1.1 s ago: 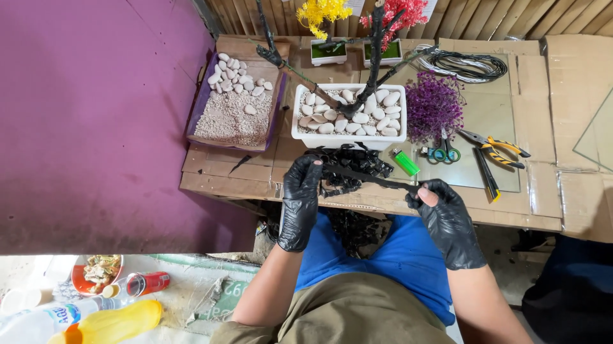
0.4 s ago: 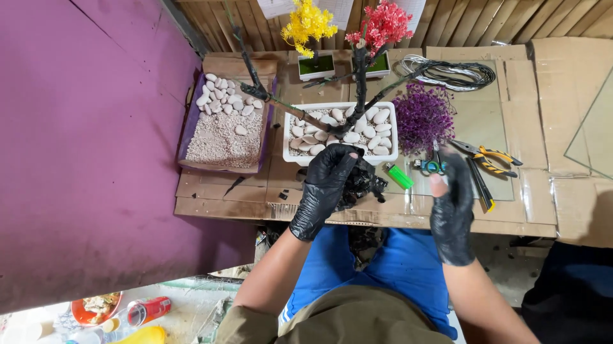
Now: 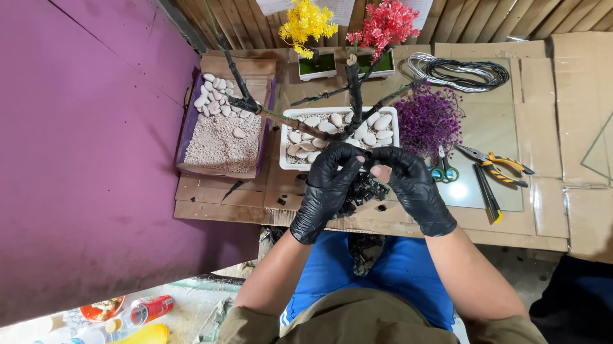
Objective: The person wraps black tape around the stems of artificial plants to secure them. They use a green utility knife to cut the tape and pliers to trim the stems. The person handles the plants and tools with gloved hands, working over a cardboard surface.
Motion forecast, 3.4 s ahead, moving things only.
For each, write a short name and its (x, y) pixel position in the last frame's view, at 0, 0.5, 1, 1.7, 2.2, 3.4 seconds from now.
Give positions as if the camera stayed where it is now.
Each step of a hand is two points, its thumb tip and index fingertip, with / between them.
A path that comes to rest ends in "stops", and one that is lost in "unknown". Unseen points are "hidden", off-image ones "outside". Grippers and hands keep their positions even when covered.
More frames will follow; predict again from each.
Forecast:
black tape strip: (369, 162) (368, 133) (363, 116) (363, 122) (364, 126) (360, 120)
left hand: (365, 155)/(363, 155) (352, 123)/(355, 119) (335, 100)/(331, 94) (320, 93)/(326, 91) (315, 98)/(332, 99) (313, 108)/(341, 107)
right hand: (369, 168)/(367, 151) (375, 137)/(376, 136) (370, 115)/(370, 114) (366, 125)/(369, 129) (372, 127)/(372, 132) (372, 106)/(366, 103)

